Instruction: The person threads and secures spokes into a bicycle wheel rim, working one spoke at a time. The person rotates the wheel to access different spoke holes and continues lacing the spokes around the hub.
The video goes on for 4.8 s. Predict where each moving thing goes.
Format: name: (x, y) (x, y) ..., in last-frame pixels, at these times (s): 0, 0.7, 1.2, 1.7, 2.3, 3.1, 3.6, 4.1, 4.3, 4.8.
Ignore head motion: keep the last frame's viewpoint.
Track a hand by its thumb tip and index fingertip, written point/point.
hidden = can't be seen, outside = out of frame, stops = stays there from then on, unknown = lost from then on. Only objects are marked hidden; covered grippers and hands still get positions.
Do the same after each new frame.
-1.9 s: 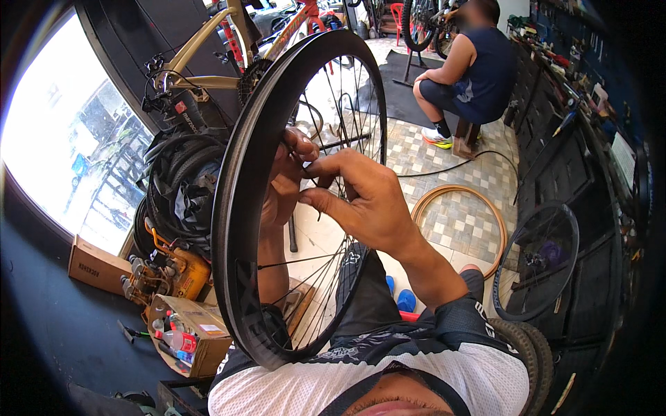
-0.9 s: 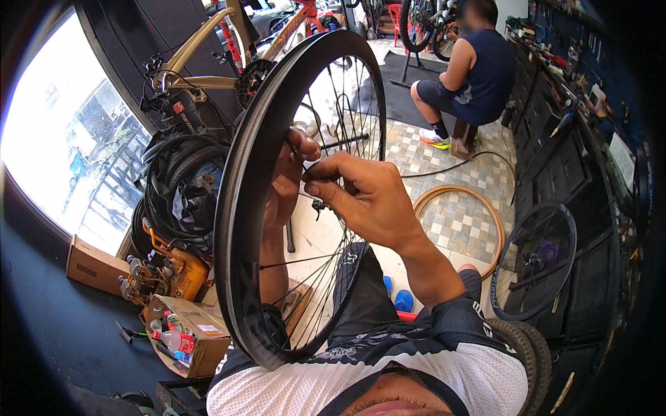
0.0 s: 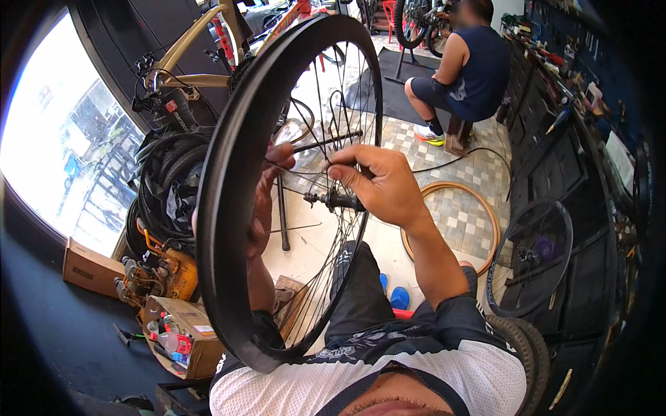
thin black spoke: (300, 175) (295, 160) (308, 165) (308, 166) (297, 166) (325, 100) (327, 78) (405, 164) (404, 188) (346, 184)
left hand: (248, 246)/(250, 135) (270, 163)/(261, 120) (292, 157)/(270, 103) (298, 153)/(276, 111) (263, 153)/(263, 129) (306, 99)/(316, 87) (296, 111)/(304, 107) (323, 160)/(329, 146) (323, 170)/(329, 151) (316, 195)/(332, 155)
right hand: (329, 172)/(331, 163) (313, 172)/(316, 146) (303, 178)/(302, 165) (302, 173)/(308, 163) (311, 175)/(310, 159) (324, 103)/(329, 92) (331, 86)/(333, 77) (451, 154)/(451, 149) (442, 188)/(443, 186) (357, 192)/(363, 187)

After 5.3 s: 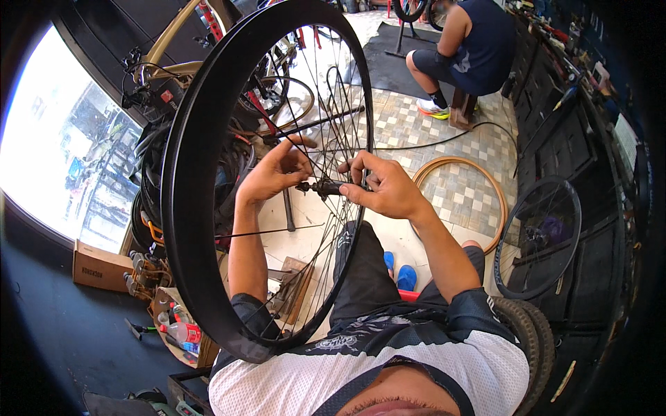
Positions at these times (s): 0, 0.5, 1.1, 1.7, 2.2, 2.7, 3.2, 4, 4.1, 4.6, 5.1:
black bicycle wheel: (283, 183) (286, 186) (285, 188) (285, 187) (284, 188) (358, 187) (443, 213) (468, 161) (465, 156) (458, 156) (468, 180)
thin black spoke: (328, 173) (321, 179) hidden hidden (279, 182) hidden hidden hidden hidden hidden (327, 252)
left hand: (306, 178)/(311, 146) (300, 177)/(306, 175) (212, 159)/(226, 128) (226, 172)/(239, 133) (231, 164)/(248, 134) (289, 125)/(291, 105) (302, 273)/(303, 274) (328, 308)/(319, 308) (324, 308)/(318, 308) (327, 307)/(321, 307) (332, 262)/(331, 257)
right hand: (343, 192)/(355, 178) (339, 204)/(347, 191) (341, 189)/(346, 177) (338, 190)/(342, 181) (340, 188)/(344, 173) (362, 143)/(362, 141) (435, 117)/(425, 122) (455, 88)/(444, 97) (452, 89)/(441, 100) (447, 92)/(440, 105) (472, 97)/(462, 109)

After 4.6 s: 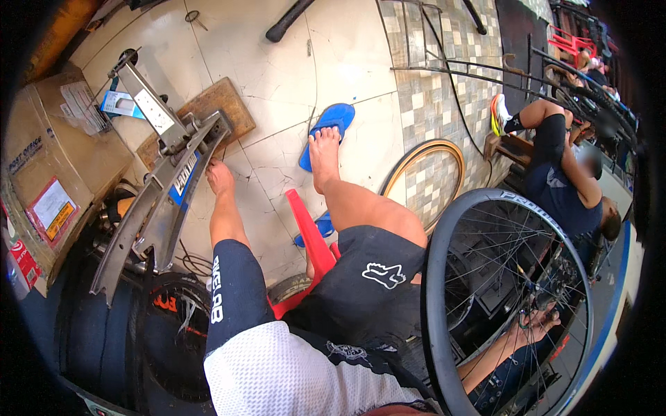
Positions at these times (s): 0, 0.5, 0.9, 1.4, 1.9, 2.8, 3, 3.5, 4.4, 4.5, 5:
black bicycle wheel: (510, 309) (492, 317) (511, 306) (522, 325) (517, 381) (513, 405) (510, 413) (512, 383) outside stops
thin black spoke: hidden (298, 131) (510, 167) hidden hidden outside outside outside hidden hidden hidden
left hand: (221, 166)/(214, 160) (292, 153)/(295, 141) (466, 196)/(485, 180) outside outside outside outside unknown
right hand: (554, 313)/(548, 309) (544, 321)/(540, 313) (541, 295)/(535, 291) (568, 316)/(566, 303) (573, 321)/(576, 304) (565, 345)/(570, 330) (558, 355)/(563, 345) (528, 374)/(535, 360) (510, 401)/(519, 389) (513, 395)/(517, 383) (512, 390)/(524, 382)

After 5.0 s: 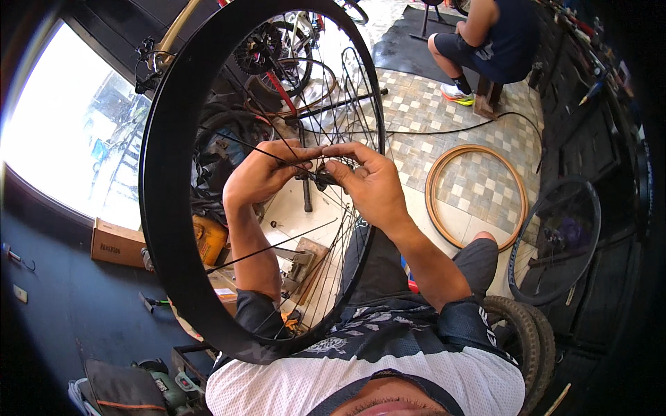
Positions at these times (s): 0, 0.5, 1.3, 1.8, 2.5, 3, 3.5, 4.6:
thin black spoke: hidden (274, 180) (252, 204) (245, 206) (234, 195) (233, 193) (240, 194) (256, 200)
thin black spoke: (260, 151) (261, 148) (264, 147) (257, 144) (253, 136) (255, 134) (257, 131) hidden
left hand: (303, 170)/(318, 152) (242, 194)/(241, 140) (201, 227)/(210, 188) (198, 215)/(195, 179) (205, 202)/(192, 177) (199, 211)/(197, 178) (208, 210)/(210, 183) (236, 207)/(226, 178)
right hand: (327, 165)/(324, 153) (337, 161)/(334, 156) (345, 154)/(345, 140) (423, 149)/(432, 94) (255, 208)/(246, 187) (259, 207)/(254, 189) (260, 206)/(252, 189) (271, 219)/(255, 196)

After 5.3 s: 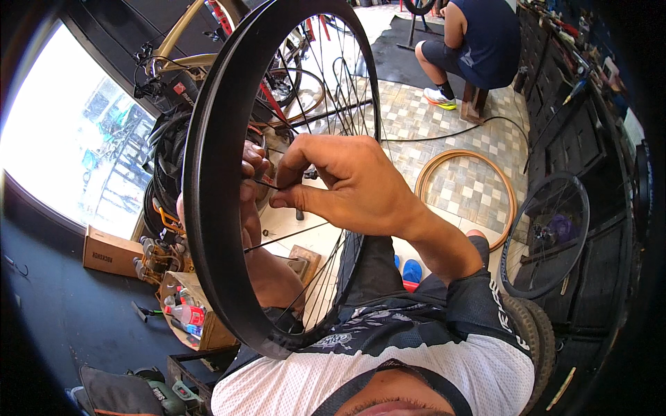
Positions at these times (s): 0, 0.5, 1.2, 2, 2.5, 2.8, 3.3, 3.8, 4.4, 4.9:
black bicycle wheel: (289, 175) (287, 176) (289, 187) (286, 177) (292, 177) (295, 174) (297, 173) (304, 170) (296, 173) (289, 175)
thin black spoke: (267, 185) (260, 184) (289, 207) (283, 204) (285, 201) (289, 197) (290, 197) (297, 194) (290, 202) (275, 198)
thin black spoke: (283, 123) (284, 125) (286, 144) (288, 155) (295, 154) (297, 150) (299, 149) (302, 145) (291, 151) (283, 173)
left hand: (248, 198)/(240, 176) (252, 199)/(245, 181) (249, 203)/(250, 191) (234, 142)/(252, 110) (239, 126)/(258, 90) (240, 126)/(272, 101) (244, 122)/(261, 88) (250, 122)/(262, 99) (238, 128)/(242, 110) (212, 130)/(227, 119)
right hand: (281, 199)/(283, 176) (281, 202)/(281, 180) (307, 176)/(313, 145) (312, 180)/(315, 167) (317, 175)/(320, 164) (318, 173)/(321, 162) (319, 173)/(323, 160) (324, 172)/(325, 158) (316, 186)/(320, 165) (359, 171)/(354, 157)

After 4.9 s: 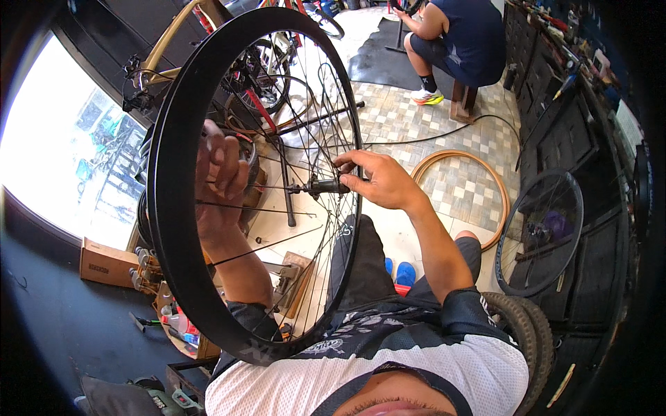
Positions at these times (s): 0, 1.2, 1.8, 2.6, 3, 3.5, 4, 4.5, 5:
black bicycle wheel: (271, 186) (278, 179) (275, 183) (252, 192) (245, 194) (243, 195) (244, 194) (246, 193) (242, 198)
thin black spoke: (258, 209) (263, 188) (265, 203) (244, 215) (240, 217) (241, 218) (242, 217) (244, 217) (244, 224)
thin black spoke: (262, 186) hidden (272, 162) (252, 165) (252, 176) (248, 176) stops
left hand: (192, 147)/(207, 135) (241, 150)/(247, 137) (207, 140)/(225, 111) (184, 166)/(195, 139) (184, 168)/(195, 142) (187, 163)/(198, 138) (192, 162)/(206, 141) (192, 160)/(204, 140) (195, 166)/(211, 146)
right hand: (343, 179)/(338, 164) (353, 191)/(356, 180) (352, 194)/(353, 185) (420, 197)/(413, 183) (318, 213)/(310, 198) (301, 210)/(294, 195) (287, 202)/(293, 189) (276, 200)/(283, 183) (276, 205)/(277, 188)

